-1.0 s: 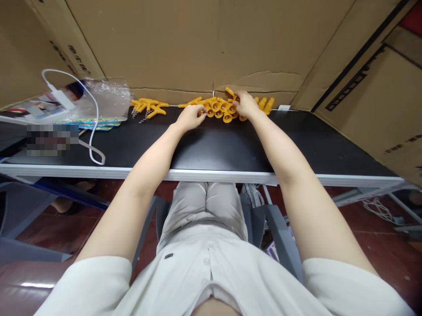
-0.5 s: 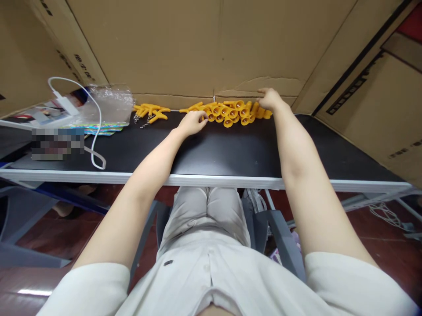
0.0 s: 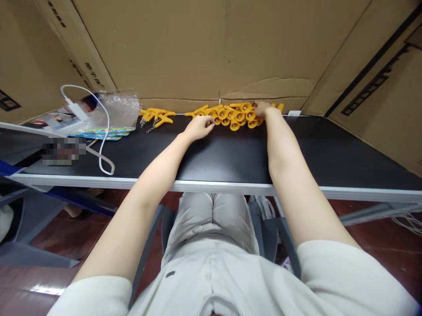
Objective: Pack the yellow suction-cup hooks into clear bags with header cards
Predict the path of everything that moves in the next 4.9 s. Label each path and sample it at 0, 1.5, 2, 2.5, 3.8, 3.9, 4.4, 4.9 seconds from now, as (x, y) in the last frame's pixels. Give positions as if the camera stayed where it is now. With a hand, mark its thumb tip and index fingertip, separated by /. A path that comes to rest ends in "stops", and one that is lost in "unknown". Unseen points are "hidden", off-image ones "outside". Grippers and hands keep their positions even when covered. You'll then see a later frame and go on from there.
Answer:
yellow T-handle with metal spiral: (164, 119) (164, 119) (167, 119) (169, 108) (198, 104) (199, 104) (207, 116) (210, 116)
yellow bell-shaped plastic sleeve: hidden hidden hidden (276, 114) (224, 120) (225, 119) (227, 117) (230, 112)
left hand: (211, 125)/(213, 128) (212, 127)/(212, 129) (172, 127)/(161, 117) (172, 112)/(171, 113) (206, 89)/(199, 103) (208, 91)/(201, 103) (213, 118)/(208, 106) (208, 123)/(210, 111)

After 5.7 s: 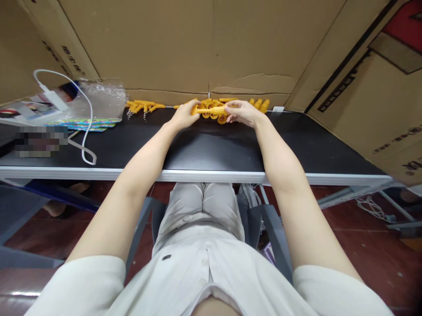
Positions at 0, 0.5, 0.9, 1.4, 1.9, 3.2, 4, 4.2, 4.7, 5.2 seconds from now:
yellow T-handle with metal spiral: (199, 111) (199, 110) (199, 110) (198, 109) (198, 109) (199, 110) (199, 110) (199, 110) (199, 108) (200, 102)
yellow bell-shaped plastic sleeve: (218, 111) (218, 110) (218, 109) (217, 109) (217, 108) (219, 109) (219, 109) (219, 109) (220, 108) (221, 100)
left hand: (198, 118)/(203, 107) (198, 115)/(202, 105) (197, 116)/(201, 105) (199, 115)/(199, 106) (201, 116)/(200, 107) (202, 117)/(201, 108) (202, 117)/(202, 107) (201, 117)/(202, 106) (202, 116)/(202, 103) (206, 113)/(203, 90)
right hand: (216, 105)/(225, 109) (219, 106)/(221, 106) (217, 97)/(222, 112) (218, 93)/(217, 109) (219, 108)/(221, 104) (218, 98)/(224, 107) (218, 99)/(224, 108) (220, 100)/(225, 108) (221, 98)/(226, 107) (225, 89)/(227, 99)

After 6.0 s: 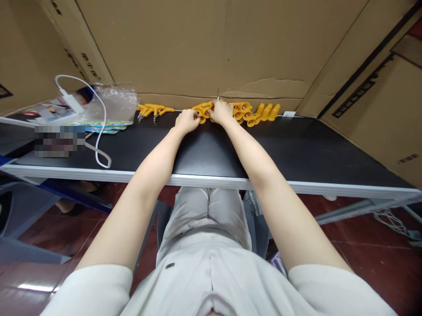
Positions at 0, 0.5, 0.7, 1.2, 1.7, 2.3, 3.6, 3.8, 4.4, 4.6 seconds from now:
yellow T-handle with metal spiral: (156, 109) (156, 109) (156, 109) (156, 109) (156, 109) (156, 109) (158, 109) (158, 108) (162, 102) (161, 98)
left hand: (198, 120)/(199, 120) (199, 122)/(200, 122) (199, 122)/(200, 122) (199, 122)/(201, 123) (200, 122)/(201, 124) (199, 123)/(201, 124) (164, 112)/(164, 111) (161, 107)/(162, 104) (163, 98)/(165, 99) (163, 92)/(165, 95)
right hand: (207, 111)/(209, 106) (253, 95)/(253, 95) (257, 99)/(256, 103) (251, 108)/(250, 99) (261, 96)/(254, 93) (263, 116)/(257, 110) unknown

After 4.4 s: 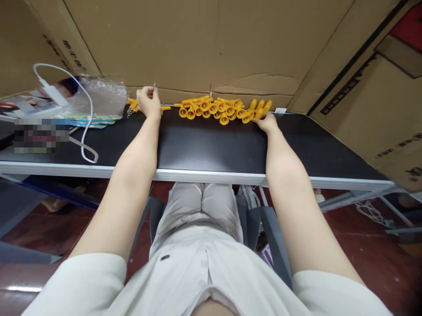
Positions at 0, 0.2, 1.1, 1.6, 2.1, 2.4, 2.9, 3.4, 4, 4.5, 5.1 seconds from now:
yellow T-handle with metal spiral: (152, 95) (151, 91) (170, 96) (192, 109) (198, 110) stops
yellow bell-shaped plastic sleeve: hidden hidden (263, 103) (224, 106) (215, 111) (214, 111) (214, 108) stops
left hand: (154, 91)/(156, 92) (153, 84)/(156, 88) (175, 103)/(174, 100) (189, 115)/(189, 107) (194, 116)/(195, 109) (193, 116)/(194, 108) (194, 114)/(195, 106) (194, 117)/(195, 106) (197, 113)/(197, 103) stops

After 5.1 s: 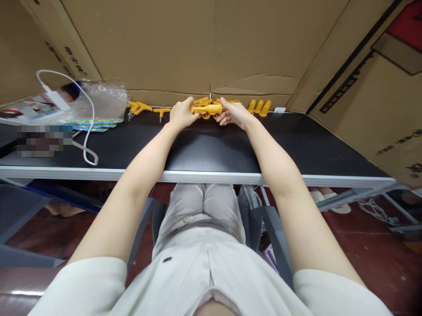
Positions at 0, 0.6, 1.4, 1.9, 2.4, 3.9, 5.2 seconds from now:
yellow T-handle with metal spiral: (197, 110) (197, 110) (199, 110) (206, 99) (228, 85) (211, 96) (211, 96)
yellow bell-shaped plastic sleeve: (214, 109) (215, 110) (216, 109) (226, 96) (242, 91) (215, 102) (215, 102)
yellow bell-shaped plastic sleeve: hidden hidden hidden hidden hidden (254, 104) (261, 112)
left hand: (197, 114)/(196, 105) (198, 115)/(196, 105) (198, 114)/(197, 105) (197, 113)/(191, 89) (174, 119)/(168, 113) (177, 121)/(177, 115) (179, 122)/(170, 114)
right hand: (215, 90)/(215, 110) (212, 108)/(217, 110) (215, 95)/(221, 109) (233, 82)/(232, 95) (229, 87)/(235, 83) (251, 107)/(250, 100) (253, 115)/(256, 113)

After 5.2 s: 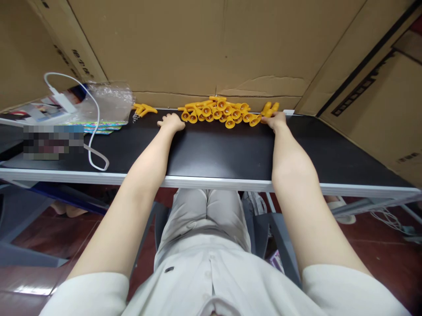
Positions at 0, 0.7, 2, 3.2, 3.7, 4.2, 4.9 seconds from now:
yellow T-handle with metal spiral: (170, 118) (170, 114) (209, 118) (208, 114) stops
yellow bell-shaped plastic sleeve: (268, 115) hidden (230, 117) (222, 116) stops
left hand: (184, 125)/(175, 117) (179, 125)/(172, 113) (205, 120)/(209, 116) (208, 117)/(209, 114) (205, 117)/(205, 112) (203, 116)/(203, 109) (201, 117)/(204, 110)

